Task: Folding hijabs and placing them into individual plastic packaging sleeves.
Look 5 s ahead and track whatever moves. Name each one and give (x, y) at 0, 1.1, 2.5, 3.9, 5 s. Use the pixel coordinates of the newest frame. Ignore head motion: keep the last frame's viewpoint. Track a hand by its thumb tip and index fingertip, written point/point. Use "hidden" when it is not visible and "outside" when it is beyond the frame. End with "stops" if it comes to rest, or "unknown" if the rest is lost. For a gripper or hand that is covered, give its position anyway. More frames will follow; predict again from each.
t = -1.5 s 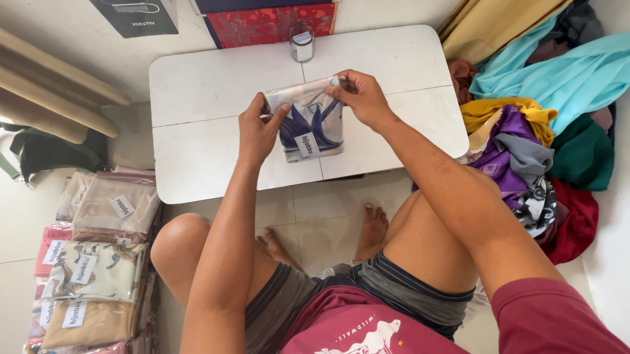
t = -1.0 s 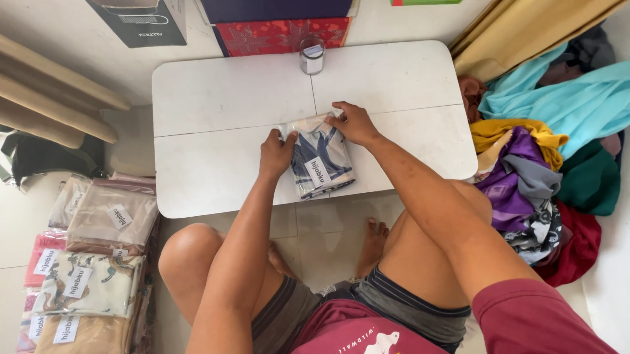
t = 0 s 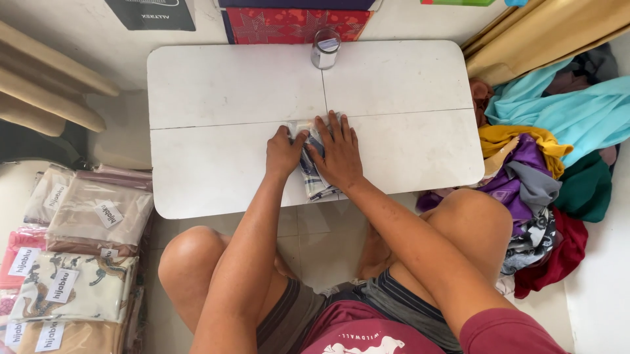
blue patterned hijab in plastic sleeve: (315, 162) (315, 162) (315, 161) (372, 104) outside
left hand: (306, 133)/(291, 136) (305, 134)/(289, 136) (304, 135)/(289, 137) (353, 138)/(343, 114) outside
right hand: (309, 147)/(317, 119) (307, 146)/(316, 119) (307, 148)/(316, 120) (354, 135)/(392, 59) (394, 156)/(380, 122)

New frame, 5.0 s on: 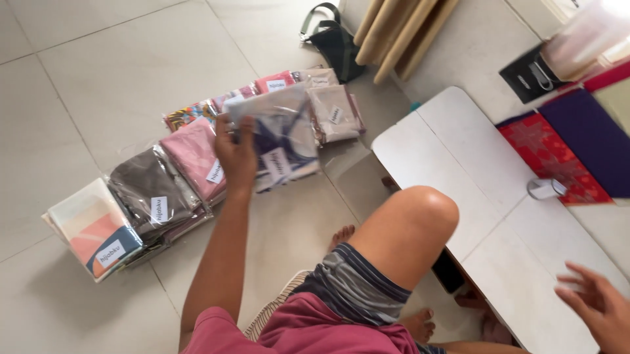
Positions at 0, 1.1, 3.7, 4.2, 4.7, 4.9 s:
mustard yellow hijab: outside outside (490, 167) (460, 224) (486, 231) (471, 224)
left hand: (248, 119)/(242, 118) (274, 138)/(248, 127) (530, 158)/(567, 142) (593, 227)/(618, 221) (603, 181)/(572, 193) (629, 187)/(613, 202)
right hand: (561, 294)/(573, 268) (570, 332)/(576, 310) unknown

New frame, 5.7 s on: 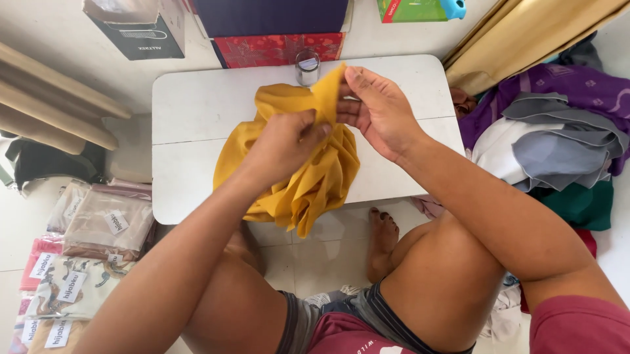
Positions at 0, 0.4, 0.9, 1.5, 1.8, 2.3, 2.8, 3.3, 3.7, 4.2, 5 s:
mustard yellow hijab: (300, 172) (297, 164) (301, 166) (297, 181) (298, 175) (285, 153) (313, 129) (327, 129) (319, 181) (301, 150) (324, 158)
left hand: (327, 133)/(314, 134) (270, 64)/(285, 105) (281, 84)/(301, 101) (309, 158)/(307, 161) (303, 157)/(291, 148) (189, 76)/(196, 53) (111, 77)/(118, 72) (150, 118)/(156, 91) (306, 144)/(316, 118) (160, 103)/(172, 70) (130, 138)/(135, 125)
right hand: (352, 75)/(334, 77) (319, 141)/(315, 120) (324, 115)/(323, 113) (319, 160)/(308, 120) (339, 144)/(362, 139) (370, 143)/(382, 118) (477, 53)/(509, 51) (473, 82)/(475, 69) (347, 158)/(350, 144) (424, 149)/(453, 137) (458, 142)/(458, 123)

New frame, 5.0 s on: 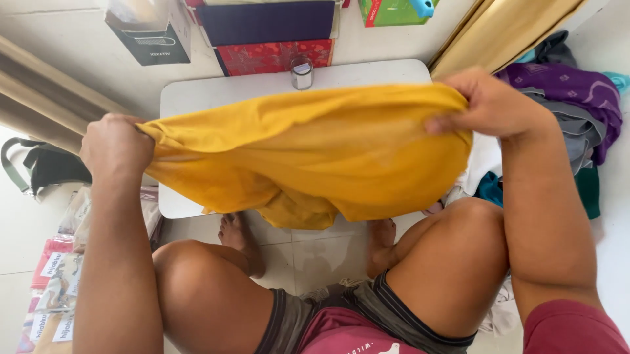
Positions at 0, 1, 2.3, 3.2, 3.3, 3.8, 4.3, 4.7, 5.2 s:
mustard yellow hijab: (315, 152) (288, 143) (305, 147) (308, 196) (294, 196) (322, 177) (313, 184) (320, 178) (294, 175)
left hand: (137, 140)/(142, 128) (100, 103)/(104, 84) (132, 128)/(133, 114) (169, 83)/(169, 64) (151, 79)/(164, 69) (278, 185)/(297, 144) (191, 179)/(184, 185) (216, 157)/(222, 155) (142, 176)/(148, 198)
right hand: (435, 131)/(435, 114) (418, 110)/(418, 96) (442, 74)/(432, 81) (401, 271)/(403, 279) (392, 214)/(389, 222) (326, 146)/(309, 116) (337, 166)/(351, 157) (329, 160)/(319, 141) (345, 113)/(340, 116)

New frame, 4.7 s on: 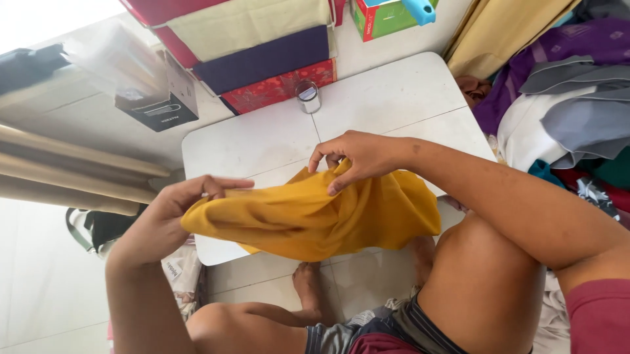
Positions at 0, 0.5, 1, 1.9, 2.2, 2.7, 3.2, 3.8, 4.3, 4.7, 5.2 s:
mustard yellow hijab: (325, 216) (297, 222) (328, 211) (326, 216) (329, 221) (331, 225) (317, 226) (310, 226) (313, 221) (301, 206) (305, 202)
left hand: (219, 219)/(225, 215) (142, 271)/(155, 283) (169, 232)/(168, 185) (312, 173)/(325, 184) (318, 169)/(327, 167) (329, 191)/(335, 203) (308, 187)/(313, 200) (291, 186)/(300, 197) (278, 186)/(291, 197) (235, 162)/(247, 172) (245, 164)/(255, 175)
right hand: (333, 194)/(320, 176) (343, 141)/(338, 145) (359, 136)/(346, 134) (340, 156)/(341, 147) (328, 164)/(331, 160) (346, 166)/(336, 146) (335, 185)/(325, 173) (333, 182)/(319, 143) (335, 155)/(339, 153) (370, 160)/(368, 150) (363, 123)/(360, 121)

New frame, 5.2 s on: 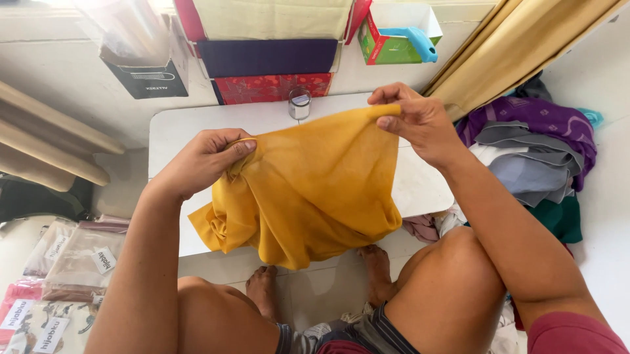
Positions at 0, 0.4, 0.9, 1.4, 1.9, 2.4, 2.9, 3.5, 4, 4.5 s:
mustard yellow hijab: (305, 192) (301, 214) (311, 211) (316, 202) (349, 171) (346, 171) (361, 176) (323, 170) (324, 199) (317, 183)
left hand: (248, 144)/(256, 157) (281, 129)/(288, 129) (324, 148)/(329, 153) (312, 164)/(311, 144) (209, 164)/(206, 151) (182, 196)/(191, 176) (185, 197)/(198, 209) (160, 132)/(140, 107) (331, 142)/(326, 140) (263, 104)/(265, 109)
right hand: (376, 124)/(373, 122) (372, 270)/(352, 278) (332, 159)/(330, 135) (355, 121)/(358, 113) (491, 44)/(494, 44) (468, 56)/(471, 57) (475, 58)/(474, 59) (406, 86)/(418, 74) (329, 129)/(331, 124) (332, 158)/(325, 150)

